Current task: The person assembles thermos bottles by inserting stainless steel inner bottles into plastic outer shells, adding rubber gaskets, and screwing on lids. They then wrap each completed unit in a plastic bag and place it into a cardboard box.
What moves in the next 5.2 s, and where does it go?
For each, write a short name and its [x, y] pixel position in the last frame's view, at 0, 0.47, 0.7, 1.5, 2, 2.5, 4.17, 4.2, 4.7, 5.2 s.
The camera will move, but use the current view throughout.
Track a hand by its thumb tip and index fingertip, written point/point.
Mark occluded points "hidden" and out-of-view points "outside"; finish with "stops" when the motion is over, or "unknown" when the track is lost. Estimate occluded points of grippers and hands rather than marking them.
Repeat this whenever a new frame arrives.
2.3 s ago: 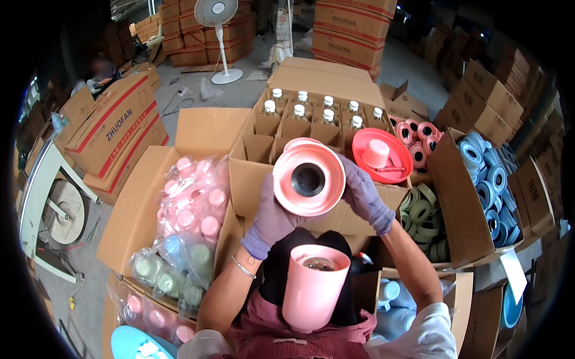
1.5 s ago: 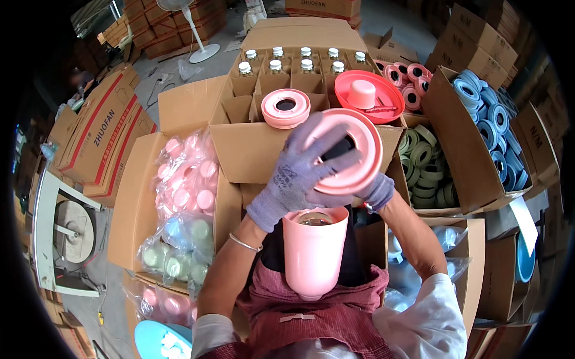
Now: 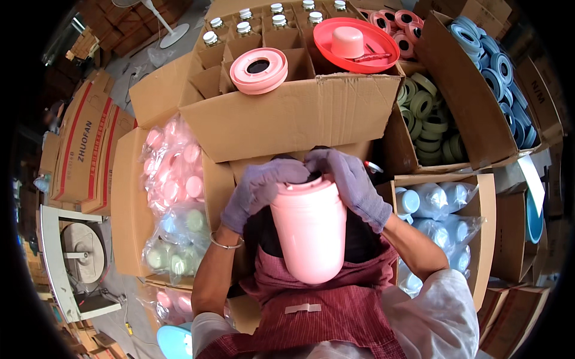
pink thermos body: [310, 237] [313, 243] [323, 244] [317, 250] [330, 268] [325, 252] [323, 284] [326, 287] [321, 249] [331, 262]
pink base cap with black center: [304, 182] [311, 185] [327, 188] [317, 186] [323, 195] [322, 191] [333, 243] [335, 245] [314, 190] [323, 198]
left hand: [286, 191]/[299, 176] [291, 179]/[299, 174] [321, 162]/[334, 167] [296, 181]/[302, 175] [337, 209]/[325, 202] [303, 157]/[327, 161] [319, 234]/[323, 227] [322, 238]/[326, 229] [286, 169]/[301, 165] [328, 215]/[320, 202]
right hand: [328, 157]/[311, 159] [333, 165]/[316, 176] [343, 165]/[331, 169] [332, 162]/[324, 165] [324, 169]/[302, 168] [344, 194]/[335, 180] [355, 213]/[324, 192] [355, 212]/[325, 195] [343, 168]/[334, 163] [333, 169]/[309, 175]

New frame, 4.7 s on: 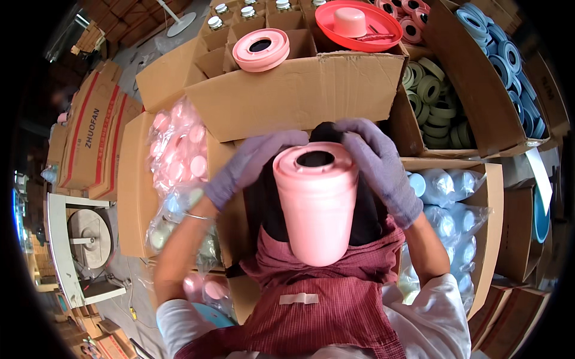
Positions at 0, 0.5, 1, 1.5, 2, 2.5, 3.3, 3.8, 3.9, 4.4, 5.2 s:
pink thermos body: [317, 220] [328, 234] [325, 226] [324, 240] [366, 243] [356, 217] [348, 209] [341, 205] [349, 191] [289, 134] [258, 41]
pink base cap with black center: [314, 162] [323, 171] [324, 170] [366, 211] [421, 242] [418, 226] [410, 204] [406, 195] [412, 189] [337, 90] [208, 6]
pink cup lid: [349, 22] [349, 22] [349, 22] [349, 22] [349, 22] [349, 22] [349, 22] [349, 22] [349, 22] [349, 22] [328, 94]
left hand: [285, 140]/[301, 138] [328, 188]/[319, 174] [309, 172]/[308, 157] [312, 172]/[323, 155] [342, 259]/[356, 236] [333, 204]/[342, 191] [327, 187]/[334, 181] [316, 183]/[323, 170] [323, 184]/[329, 170] [228, 142]/[238, 134] [265, 83]/[261, 61]
right hand: [344, 140]/[335, 136] [335, 142]/[310, 148] [340, 142]/[316, 147] [366, 262]/[360, 223] [419, 198]/[395, 199] [425, 189]/[403, 180] [416, 179]/[395, 161] [405, 185]/[394, 161] [402, 164]/[389, 150] [351, 89]/[336, 40] [332, 112]/[343, 84]

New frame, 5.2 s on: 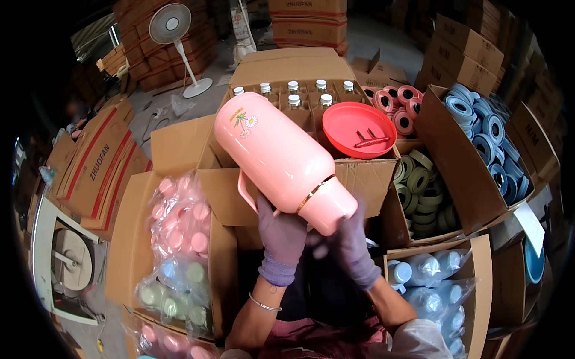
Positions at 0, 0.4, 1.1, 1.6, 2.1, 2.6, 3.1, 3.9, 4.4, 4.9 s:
pink thermos body: [274, 151] [278, 158] [257, 262] [251, 271] [279, 245] [329, 306] [308, 303] [303, 284] stops
pink base cap with black center: [235, 105] [239, 98] [286, 235] [297, 266] [328, 265] hidden hidden hidden hidden hidden
pink cup lid: [329, 206] [330, 226] hidden hidden hidden [330, 244] [315, 240] [327, 249] stops
red-handled pronged wrench: [371, 141] [371, 141] [352, 180] [323, 260] [356, 263] [378, 133] [368, 141] stops
left hand: [278, 193]/[275, 169] [273, 210]/[266, 187] [244, 234]/[255, 228] [266, 240]/[273, 237] [220, 225]/[224, 218] [314, 298]/[322, 284] [162, 244]/[161, 247] [165, 229]/[162, 228] [186, 216]/[166, 215] [160, 231]/[158, 231]
right hand: [332, 228]/[342, 198] [318, 252]/[338, 211] [345, 181]/[341, 175] [325, 272]/[316, 266] [346, 242]/[345, 251] [378, 133]/[379, 126] [282, 243]/[270, 233] [225, 311]/[212, 317] [256, 247]/[249, 240] [265, 252]/[257, 242]

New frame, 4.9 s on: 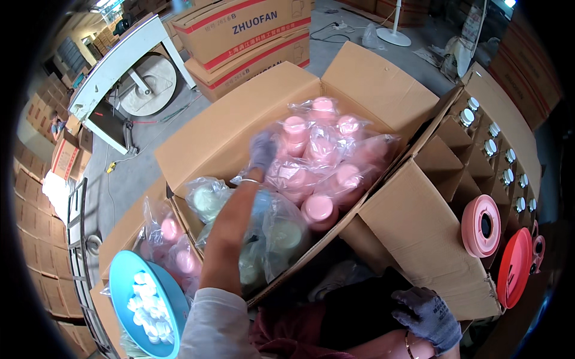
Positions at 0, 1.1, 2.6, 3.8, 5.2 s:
pink thermos body: [382, 350] [382, 350] [382, 350] [382, 350] outside
clear plastic bag: hidden [258, 148] [425, 199] [469, 305] outside
left hand: [273, 143]/[270, 141] [257, 155]/[258, 156] [442, 175]/[447, 166] [452, 280]/[460, 276] outside
right hand: [392, 316]/[394, 297] [396, 310]/[395, 292] [444, 239]/[448, 204] [454, 318]/[454, 314] outside

